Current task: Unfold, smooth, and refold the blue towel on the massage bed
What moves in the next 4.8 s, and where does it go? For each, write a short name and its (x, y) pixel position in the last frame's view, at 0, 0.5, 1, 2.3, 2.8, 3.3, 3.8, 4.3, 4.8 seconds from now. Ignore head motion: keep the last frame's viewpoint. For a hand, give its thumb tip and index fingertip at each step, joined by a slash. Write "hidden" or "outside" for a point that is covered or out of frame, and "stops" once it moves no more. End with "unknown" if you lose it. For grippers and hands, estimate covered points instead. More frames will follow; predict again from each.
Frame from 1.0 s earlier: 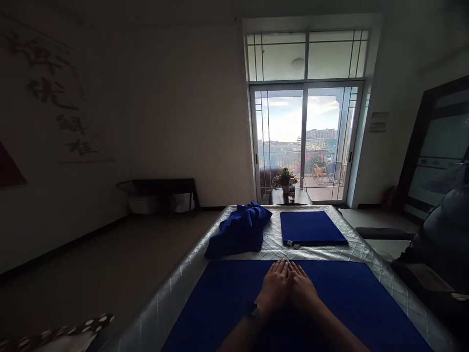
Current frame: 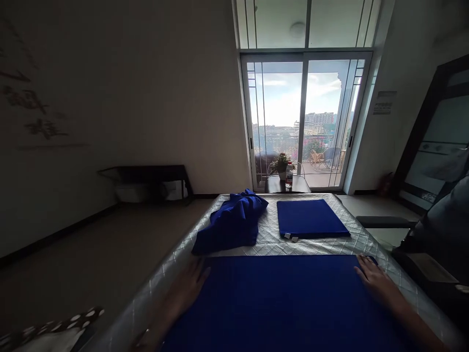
left hand: (205, 270)/(204, 257) (207, 270)/(202, 257) (208, 269)/(202, 258) (236, 271)/(235, 257) (211, 266)/(209, 253) unknown
right hand: (360, 273)/(355, 260) (363, 270)/(364, 257) (362, 269)/(361, 256) (342, 272)/(339, 257) (363, 271)/(361, 258) (365, 271)/(364, 258) (292, 274)/(287, 257) (307, 274)/(305, 258) (360, 268)/(357, 255)

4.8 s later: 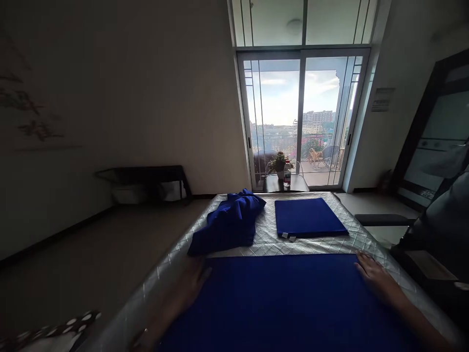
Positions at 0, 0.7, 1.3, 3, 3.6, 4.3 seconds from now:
large spread blue towel: (284, 300) (287, 302) (283, 304) (287, 302) (285, 316) (286, 306)
left hand: (208, 270)/(207, 257) (208, 269)/(204, 257) (290, 276)/(286, 260) (210, 267)/(203, 256) (229, 266)/(223, 253) (282, 277)/(277, 259)
right hand: (359, 267)/(355, 254) (362, 267)/(358, 254) (280, 279)/(279, 261) (362, 271)/(358, 258) (338, 265)/(334, 250) (289, 278)/(289, 260)

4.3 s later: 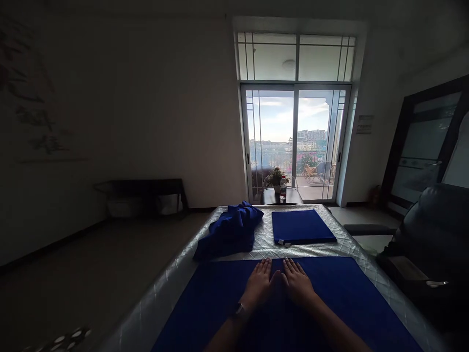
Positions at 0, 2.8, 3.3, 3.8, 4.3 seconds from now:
left hand: (278, 274)/(274, 261) (214, 271)/(211, 262) (214, 271)/(212, 261) (230, 266)/(228, 259) (285, 271)/(285, 258)
right hand: (283, 275)/(284, 261) (308, 271)/(309, 259) unknown

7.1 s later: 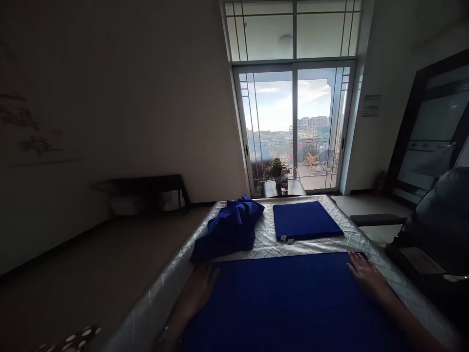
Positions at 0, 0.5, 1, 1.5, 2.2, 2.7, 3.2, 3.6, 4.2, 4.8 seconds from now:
large spread blue towel: (287, 299) (287, 299) (290, 307) (290, 308) (286, 308) (288, 303) (286, 301) (284, 311) (283, 297) (287, 309)
right hand: (350, 269)/(349, 255) (355, 267)/(354, 254) (355, 266)/(355, 254) (358, 267)/(355, 254) (282, 278)/(281, 262) (356, 270)/(352, 258) (356, 268)/(356, 255) (355, 267)/(354, 255) (282, 278)/(279, 261) (340, 267)/(339, 254)

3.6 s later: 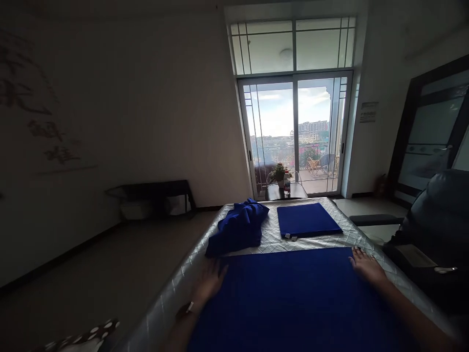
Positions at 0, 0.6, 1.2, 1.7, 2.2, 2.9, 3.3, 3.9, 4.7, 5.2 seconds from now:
large spread blue towel: (289, 296) (288, 285) (291, 295) stops
left hand: (225, 268)/(218, 260) (284, 266)/(288, 256) (234, 262)/(230, 256) (223, 265)/(215, 258) (224, 263)/(216, 255) (278, 280)/(273, 266) (210, 290)/(206, 277) (228, 288)/(222, 275) unknown
right hand: (351, 258)/(350, 249) (287, 268)/(283, 254) (338, 259)/(337, 248) (351, 258)/(351, 247) (350, 255)/(349, 245) (297, 277)/(298, 263) (362, 272)/(362, 257) (348, 273)/(346, 258) (350, 306)/(345, 286) (380, 307)/(374, 282)

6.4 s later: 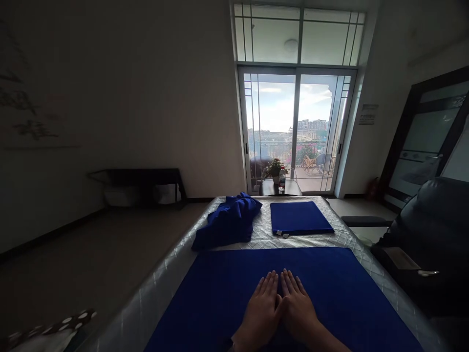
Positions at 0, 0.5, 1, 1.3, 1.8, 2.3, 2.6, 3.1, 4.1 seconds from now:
left hand: (285, 298)/(281, 275) (221, 300)/(224, 280) (191, 302)/(185, 287) (274, 268)/(270, 255) (276, 263)/(269, 251) (210, 261)/(203, 252) (213, 260)/(203, 252) (223, 256)/(216, 247) (206, 258)/(202, 251)
right hand: (276, 296)/(276, 277) (328, 293)/(327, 276) (358, 294)/(356, 281) (287, 268)/(285, 255) (284, 264)/(286, 251) (346, 259)/(349, 250) (345, 259)/(348, 250) (332, 256)/(329, 247) (346, 259)/(346, 248)

